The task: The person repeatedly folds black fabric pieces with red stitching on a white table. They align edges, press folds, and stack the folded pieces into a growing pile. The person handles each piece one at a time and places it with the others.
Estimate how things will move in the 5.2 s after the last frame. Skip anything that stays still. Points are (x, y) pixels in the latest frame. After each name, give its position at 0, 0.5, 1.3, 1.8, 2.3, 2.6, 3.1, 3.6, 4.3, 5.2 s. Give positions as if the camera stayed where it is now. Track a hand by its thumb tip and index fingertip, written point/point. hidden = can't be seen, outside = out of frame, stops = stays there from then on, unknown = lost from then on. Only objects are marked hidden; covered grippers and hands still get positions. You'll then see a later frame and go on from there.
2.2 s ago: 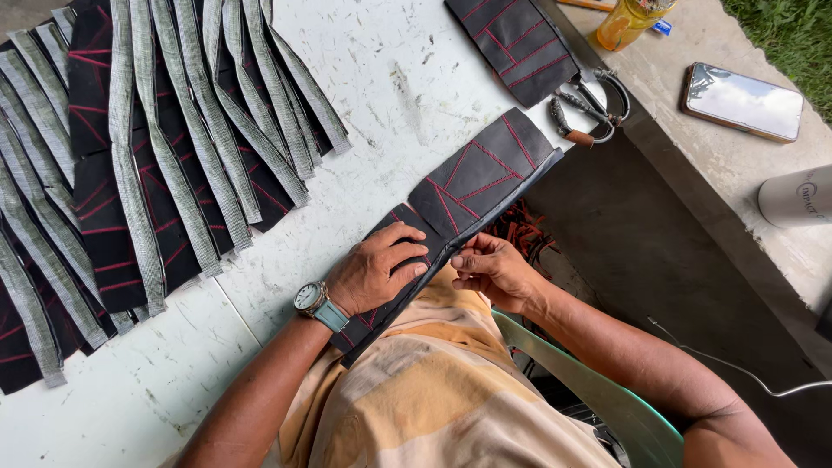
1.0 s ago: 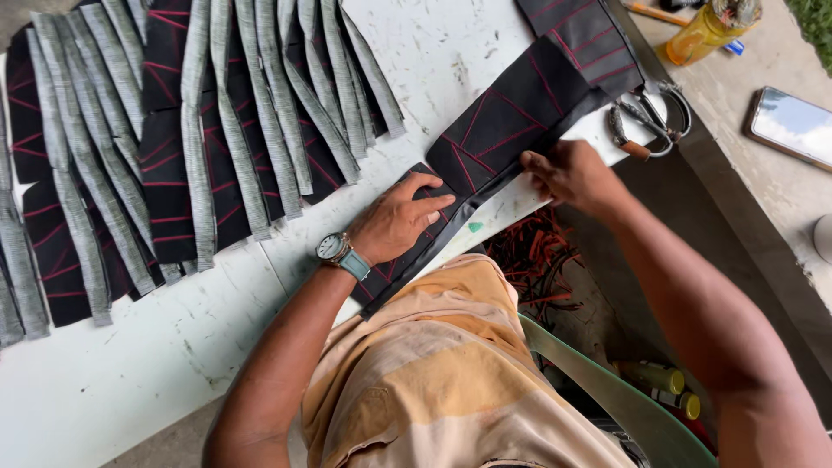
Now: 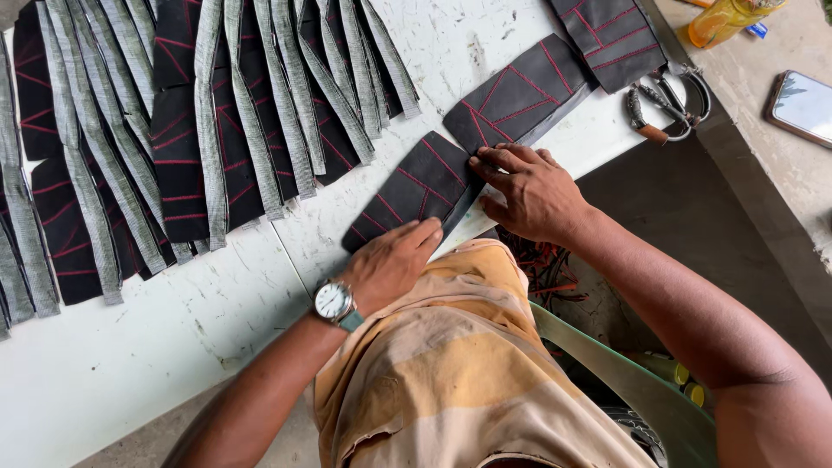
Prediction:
black red-stitched fabric piece with grey edge strip: (462, 147) (461, 146) (477, 126) (455, 148) (453, 147) (447, 135) (438, 136) (443, 143) (458, 159) (436, 124)
left hand: (420, 251)/(435, 229) (385, 301)/(392, 274) (460, 201)/(456, 166) (471, 191)/(465, 146) (478, 188)/(471, 146) (467, 181)/(457, 137) (467, 182)/(453, 142) (469, 189)/(457, 143) (467, 203)/(466, 170) (468, 180)/(443, 133)
right hand: (485, 201)/(474, 159) (482, 200)/(473, 158) (538, 193)/(520, 180) (525, 195)/(525, 174) (528, 192)/(521, 174) (545, 205)/(528, 174) (515, 215)/(513, 193) (516, 215)/(498, 189) (527, 190)/(506, 159) (509, 193)/(544, 166)

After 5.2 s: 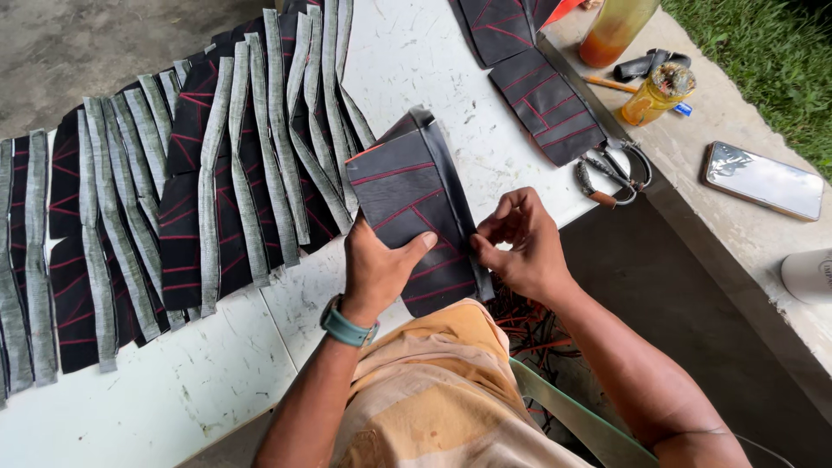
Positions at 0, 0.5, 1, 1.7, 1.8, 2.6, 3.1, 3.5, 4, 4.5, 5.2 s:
black red-stitched fabric piece with grey edge strip: (406, 189) (391, 196) (398, 204) (429, 212) (425, 215) (427, 249) (525, 115) (484, 52) stops
black red-stitched fabric piece with grey edge strip: (191, 172) (191, 172) (191, 172) (191, 172) (191, 172) (191, 172) (191, 172) (191, 172) (191, 172) (218, 159) (174, 181)
left hand: (432, 232)/(408, 195) (420, 254)/(407, 205) (424, 267)/(412, 221) (428, 291)/(414, 235) (419, 300)/(403, 233) (390, 319)/(379, 260) (469, 272)/(453, 227) (434, 244)/(425, 215) (448, 297)/(438, 262) (245, 155)/(218, 157) (234, 177)/(236, 183)
right hand: (472, 243)/(499, 218) (465, 253)/(473, 228) (458, 265)/(451, 235) (465, 239)/(458, 212) (466, 243)/(452, 212) (452, 206)/(453, 182) (548, 40)/(560, 7) outside (373, 133)/(391, 129) (317, 238)/(300, 234) (324, 254)/(301, 226)

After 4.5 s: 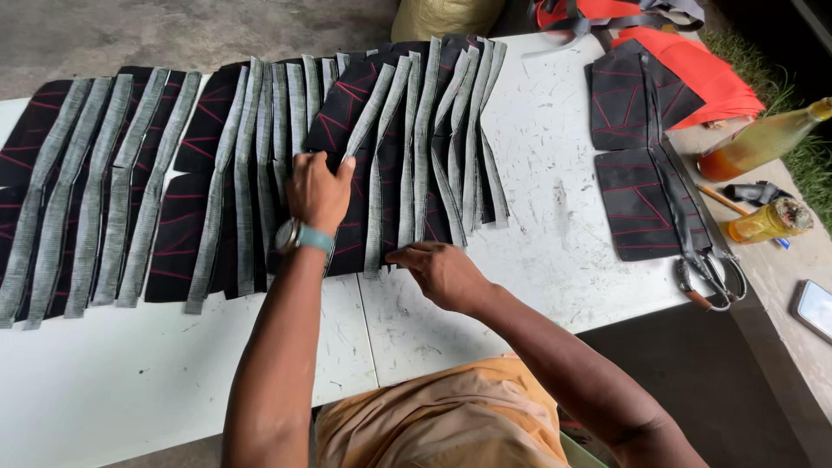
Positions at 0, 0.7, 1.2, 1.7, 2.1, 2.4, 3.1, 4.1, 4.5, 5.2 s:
black red-stitched fabric piece with grey edge strip: (23, 189) (23, 189) (186, 130) (391, 129) (471, 285) (482, 285) (479, 286) (475, 292) (475, 295) (485, 290)
black red-stitched fabric piece with grey edge strip: (333, 162) (326, 184) (359, 190) stops
left hand: (348, 163)/(321, 157) (338, 183)/(333, 187) (225, 195)/(217, 198) (328, 210)/(315, 209) (449, 329)/(437, 327) (443, 324)/(437, 319) (466, 301)/(460, 299) (464, 293)/(478, 288) (463, 295)/(479, 289) (522, 284)/(536, 267)
right hand: (404, 267)/(389, 258) (404, 284)/(390, 250) (411, 294)/(392, 261) (469, 283)/(490, 190) (613, 259)/(627, 226) (515, 316)/(501, 282) (486, 302)/(482, 294) (481, 319)/(479, 313) (487, 332)/(476, 315) (505, 324)/(494, 311)

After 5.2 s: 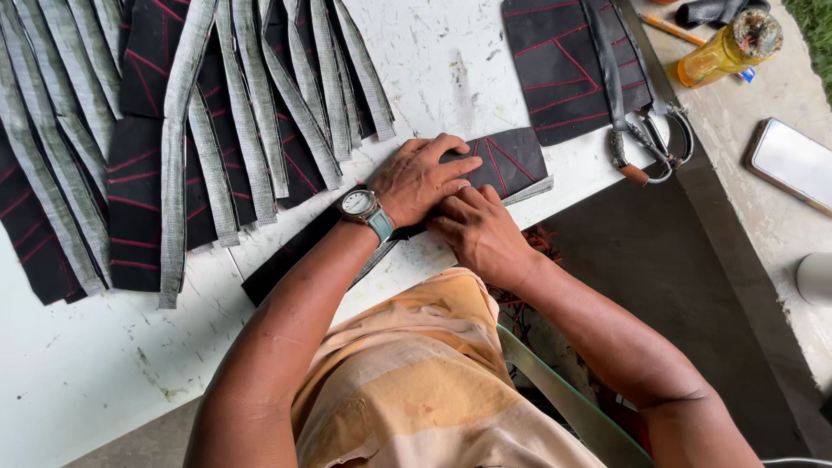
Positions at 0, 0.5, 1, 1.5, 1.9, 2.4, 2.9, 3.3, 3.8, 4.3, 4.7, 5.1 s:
left hand: (463, 187)/(477, 163) (465, 189)/(477, 165) (465, 187)/(477, 164) (465, 189)/(477, 166) (463, 187)/(477, 164) (473, 185)/(481, 165) (475, 183)/(486, 161) (475, 187)/(488, 163) (484, 189)/(494, 162) stops
right hand: (444, 238)/(431, 225) (445, 246)/(430, 229) (455, 238)/(442, 219) (460, 231)/(450, 221) (464, 237)/(446, 218) (467, 237)/(461, 228) (479, 234)/(470, 223) (468, 223)/(459, 205) (481, 222)/(470, 203) (495, 246)/(478, 223) (513, 235)/(494, 211) (508, 225)/(494, 208)

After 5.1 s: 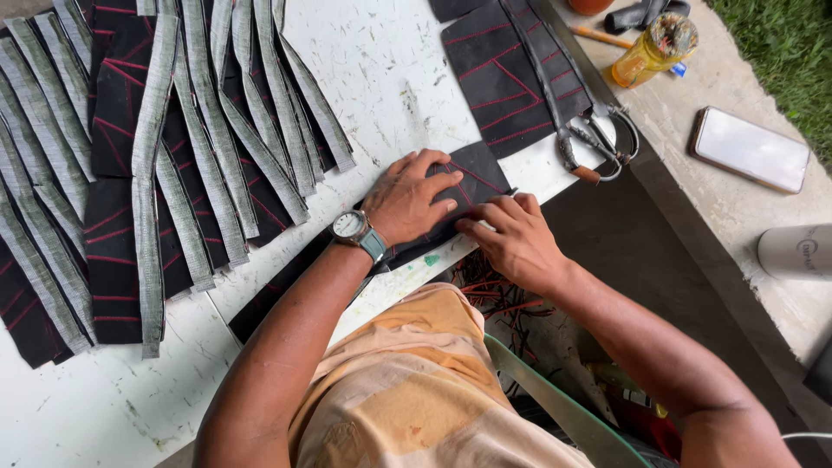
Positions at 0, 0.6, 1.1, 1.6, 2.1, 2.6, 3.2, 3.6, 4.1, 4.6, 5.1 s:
black red-stitched fabric piece with grey edge strip: (360, 250) (360, 246) (357, 244) (361, 245) (360, 242) (362, 237) (395, 223) stops
left hand: (451, 206)/(457, 178) (459, 202)/(466, 179) (471, 202)/(476, 180) (470, 202)/(480, 181) (469, 205)/(490, 183) (440, 230)/(470, 218) (348, 244)/(362, 225) (373, 255)/(383, 239) stops
right hand: (474, 239)/(458, 224) (483, 232)/(469, 219) (496, 226)/(480, 211) (516, 219)/(500, 201) (518, 224)/(507, 208) (525, 225)/(514, 189) (434, 270)/(407, 235) (409, 246)/(397, 245) (419, 249)/(405, 242) (401, 267)/(387, 249) (404, 277)/(390, 263)

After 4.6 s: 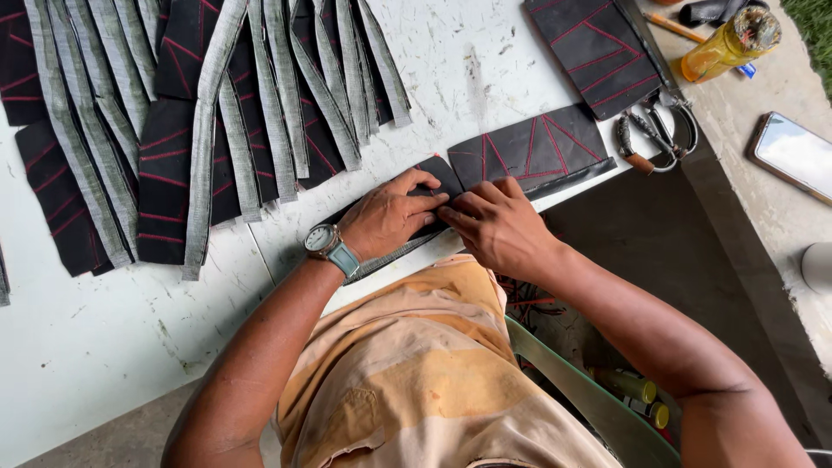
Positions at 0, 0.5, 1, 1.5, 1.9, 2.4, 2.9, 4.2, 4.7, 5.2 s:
left hand: (432, 221)/(446, 200) (431, 219)/(447, 201) (430, 223)/(442, 206) (420, 225)/(435, 207) (398, 232)/(414, 208) (394, 234)/(406, 204) (390, 214)/(406, 189) (382, 221)/(396, 193) (382, 226)/(387, 196) (410, 230)/(428, 215)
right hand: (460, 231)/(447, 212) (460, 242)/(446, 227) (447, 258)/(439, 244) (434, 263)/(425, 255) (410, 268)/(406, 257) (418, 262)/(405, 246) (405, 251)/(399, 246) (360, 270)/(360, 263) (424, 306)/(402, 288) (467, 233)/(444, 200)

